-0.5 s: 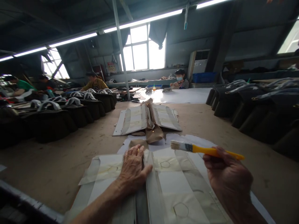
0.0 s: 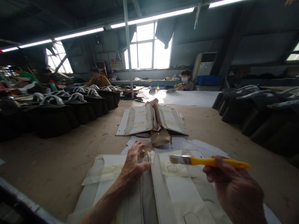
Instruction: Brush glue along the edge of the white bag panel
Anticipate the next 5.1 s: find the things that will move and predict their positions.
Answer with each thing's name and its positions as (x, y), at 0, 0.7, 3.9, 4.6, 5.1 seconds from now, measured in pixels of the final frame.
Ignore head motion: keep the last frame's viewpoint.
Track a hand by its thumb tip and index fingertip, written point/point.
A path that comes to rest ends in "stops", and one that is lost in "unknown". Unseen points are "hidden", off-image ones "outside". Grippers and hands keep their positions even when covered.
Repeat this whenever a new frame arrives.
yellow-handled glue brush: (206, 162) (169, 143) hidden (186, 148) (187, 147)
left hand: (147, 164)/(145, 147) (137, 160)/(141, 151) (144, 166)/(153, 160) stops
right hand: (215, 157)/(216, 156) (169, 141)/(170, 141) unknown

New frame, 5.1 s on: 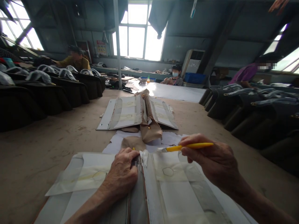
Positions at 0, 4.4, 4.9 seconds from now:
yellow-handled glue brush: (185, 147) hidden (177, 179)

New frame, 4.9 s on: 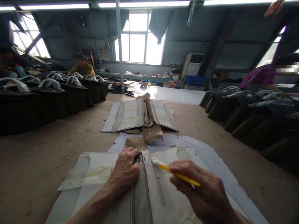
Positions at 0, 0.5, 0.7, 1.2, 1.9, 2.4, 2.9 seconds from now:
yellow-handled glue brush: (175, 172) (171, 160) (170, 156) (177, 153) (178, 148) (172, 164) (175, 154)

